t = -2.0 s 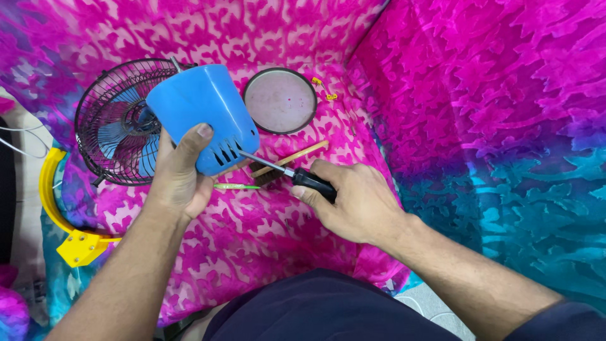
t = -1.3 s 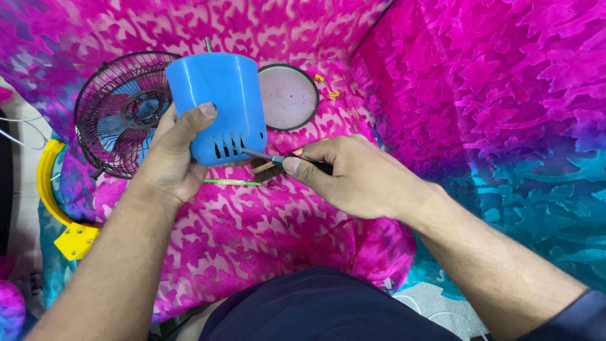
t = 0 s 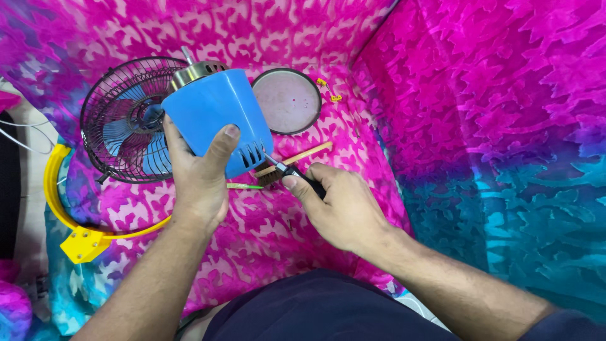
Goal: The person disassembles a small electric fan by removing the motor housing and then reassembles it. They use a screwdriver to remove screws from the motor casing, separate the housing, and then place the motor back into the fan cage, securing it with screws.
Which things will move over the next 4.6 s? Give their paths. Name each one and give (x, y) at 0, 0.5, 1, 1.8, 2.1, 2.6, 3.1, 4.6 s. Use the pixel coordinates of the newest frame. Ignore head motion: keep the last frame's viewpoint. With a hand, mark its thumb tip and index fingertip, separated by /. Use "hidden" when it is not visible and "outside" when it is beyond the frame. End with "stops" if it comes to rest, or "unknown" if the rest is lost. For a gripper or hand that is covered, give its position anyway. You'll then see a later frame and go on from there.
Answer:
blue plastic motor housing: (220, 121) (238, 144) (239, 147) (247, 180) (261, 196) (263, 190) (277, 194) (251, 208)
black-handled screwdriver: (292, 173) (311, 190) (334, 205) (329, 171) (324, 175) stops
metal fan motor with shaft: (199, 75) (222, 106) (220, 107) (244, 138) (266, 153) (285, 142) (291, 153) (263, 206)
left hand: (231, 128)/(192, 96) (252, 146)/(211, 120) (249, 145)/(210, 123) (253, 181)/(229, 147) (265, 208)/(237, 135) (280, 208)/(254, 106) (290, 217)/(266, 124) (279, 227)/(254, 180)
right hand: (289, 181)/(313, 198) (316, 205)/(328, 199) (345, 205)/(348, 227) (325, 194)/(340, 173) (309, 124)/(292, 127) (298, 116)/(291, 132) (300, 126)/(293, 139) (266, 207)/(264, 200)

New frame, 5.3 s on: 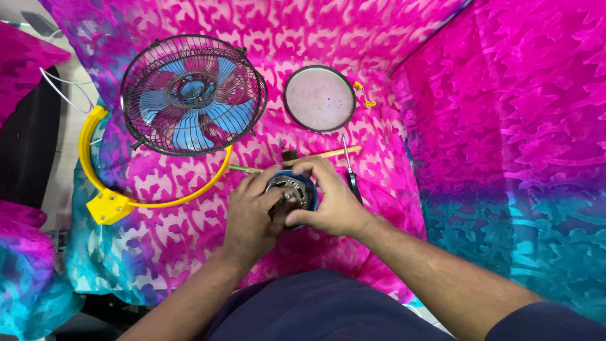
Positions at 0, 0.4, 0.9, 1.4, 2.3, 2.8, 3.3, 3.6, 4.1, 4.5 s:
blue plastic motor housing: (294, 197) (315, 190) (343, 163) (376, 145) stops
metal fan motor with shaft: (289, 195) (295, 185) (262, 156) (284, 176) (331, 161) (381, 136) (327, 177) (324, 179) (326, 174) (316, 179)
black wire fan guard with open hub: (192, 90) (192, 90) (192, 90) (192, 90) (193, 82) (190, 73) (198, 88) (199, 89) (192, 89) (273, 138)
left hand: (289, 208)/(288, 193) (283, 169)/(290, 166) (231, 130)/(240, 134) (257, 154)/(265, 155) (219, 146)/(195, 96) (181, 107)/(163, 85) (219, 132)/(197, 98) (210, 126)/(193, 105) (134, 128)/(152, 121) (220, 169)/(242, 164)
right hand: (287, 221)/(296, 173) (286, 230)/(307, 153) (318, 185)/(365, 135) (286, 209)/(307, 152) (327, 185)/(341, 150) (371, 151)/(402, 142) (323, 199)/(348, 184) (321, 199)/(345, 188) (325, 192)/(347, 181) (312, 200)/(328, 189)

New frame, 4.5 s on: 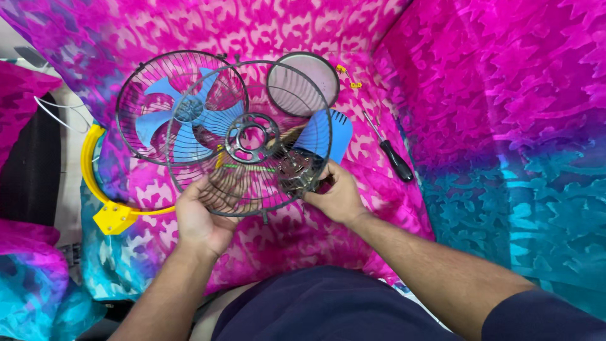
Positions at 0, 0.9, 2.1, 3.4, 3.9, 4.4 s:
blue plastic motor housing: (324, 137) (324, 141) (327, 73) stops
metal fan motor with shaft: (301, 172) (298, 178) (298, 178) (303, 184) (281, 168) (277, 170)
black wire fan guard with open hub: (252, 138) (287, 174) (297, 176) (296, 181) (278, 166) (276, 168)
left hand: (204, 176)/(225, 168) (238, 201)/(255, 200) (253, 205)/(263, 199) (296, 188)/(301, 182) (283, 172)/(282, 164) (204, 192)/(222, 180)
right hand: (301, 194)/(315, 181) (331, 178)/(356, 135) (370, 114)/(331, 134) (346, 186)/(335, 179) (326, 192)/(325, 185) (288, 185)/(288, 151)

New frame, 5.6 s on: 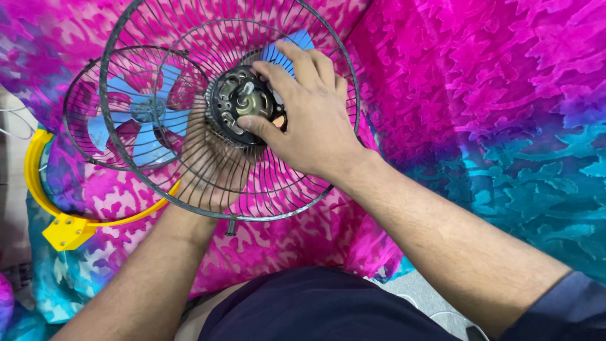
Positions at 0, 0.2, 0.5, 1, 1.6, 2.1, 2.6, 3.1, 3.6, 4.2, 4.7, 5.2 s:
metal fan motor with shaft: (242, 107) (240, 102) (239, 105) (237, 98) (242, 101) (241, 108) (253, 125) (276, 177) (273, 180) (274, 179) (269, 177) (253, 170)
black wire fan guard with open hub: (246, 104) (244, 96) (243, 98) (235, 91) (242, 98) (242, 105) (255, 123) (279, 178) (275, 179) (276, 178) (268, 176) (250, 169)
left hand: (201, 100)/(239, 87) (196, 92)/(233, 78) (203, 95)/(233, 79) (209, 108)/(236, 86) (218, 113)/(248, 94) (211, 118)/(241, 98) (224, 138)/(252, 118) (186, 169)/(241, 166) (216, 176)/(216, 164) (273, 182)/(274, 163) (265, 174)/(260, 167) (246, 167)/(245, 162)
right hand: (248, 125)/(258, 72) (248, 111)/(250, 58) (250, 100)/(244, 64) (221, 127)/(250, 59) (225, 121)/(262, 57) (231, 121)/(246, 65) (254, 123)/(252, 100) (274, 174)/(273, 165) (270, 184)/(270, 165) (278, 192)/(278, 163) (277, 196)/(284, 157) (267, 198)/(272, 150)

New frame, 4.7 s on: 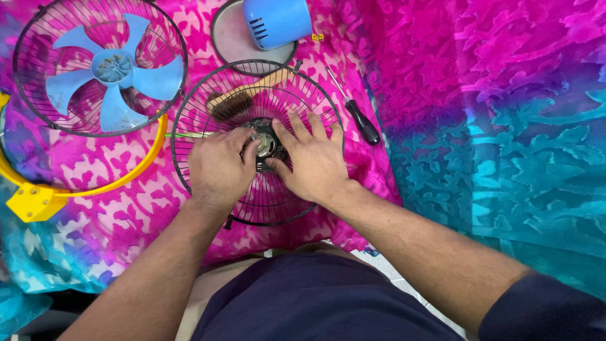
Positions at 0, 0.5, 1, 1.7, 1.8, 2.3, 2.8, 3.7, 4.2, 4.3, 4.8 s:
metal fan motor with shaft: (262, 145) (244, 137) (245, 136) (240, 135) stops
black wire fan guard with open hub: (260, 144) (241, 135) stops
left hand: (257, 142)/(251, 134) (235, 134)/(234, 127) (240, 132)/(232, 128) (237, 130)/(232, 123) (235, 129)/(230, 121) (238, 129)/(231, 126) (242, 132)/(231, 132) stops
right hand: (271, 166)/(279, 123) (260, 169)/(265, 114) (253, 168)/(268, 117) (251, 172)/(258, 121) (248, 173)/(258, 122) (244, 169)/(247, 119) (250, 158)/(266, 101) (251, 152)/(268, 96) (250, 155)/(271, 100) stops

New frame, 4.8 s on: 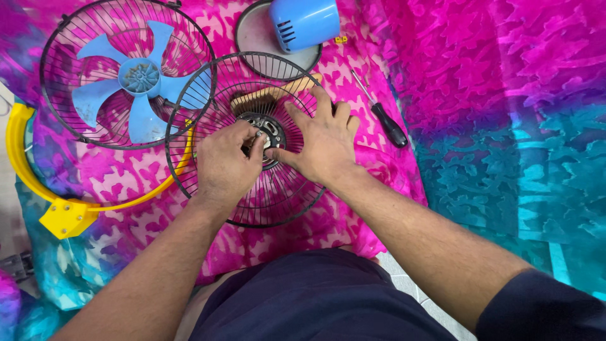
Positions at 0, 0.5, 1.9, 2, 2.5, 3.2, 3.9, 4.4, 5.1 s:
metal fan motor with shaft: (259, 142) (258, 142) (258, 142) (258, 142) (258, 142) (256, 120) (294, 82) (288, 81) (294, 79)
black wire fan guard with open hub: (258, 141) (257, 142) (258, 142) (257, 141) (259, 143) (255, 119) (293, 81) (286, 79) (293, 77)
left hand: (264, 139)/(254, 137) (240, 149)/(221, 114) (206, 160)/(204, 151) (209, 160)/(198, 150) (232, 163)/(212, 127) (248, 109)/(247, 103) (307, 104)/(274, 41) (320, 151)/(232, 18) (319, 159)/(248, 15)
right hand: (271, 159)/(291, 105) (270, 158)/(295, 105) (273, 154)/(297, 108) (273, 154)/(297, 109) (279, 150)/(295, 108) (339, 134)/(336, 122) (328, 49)/(278, 47) (340, 55)/(288, 49) (346, 51)/(281, 41)

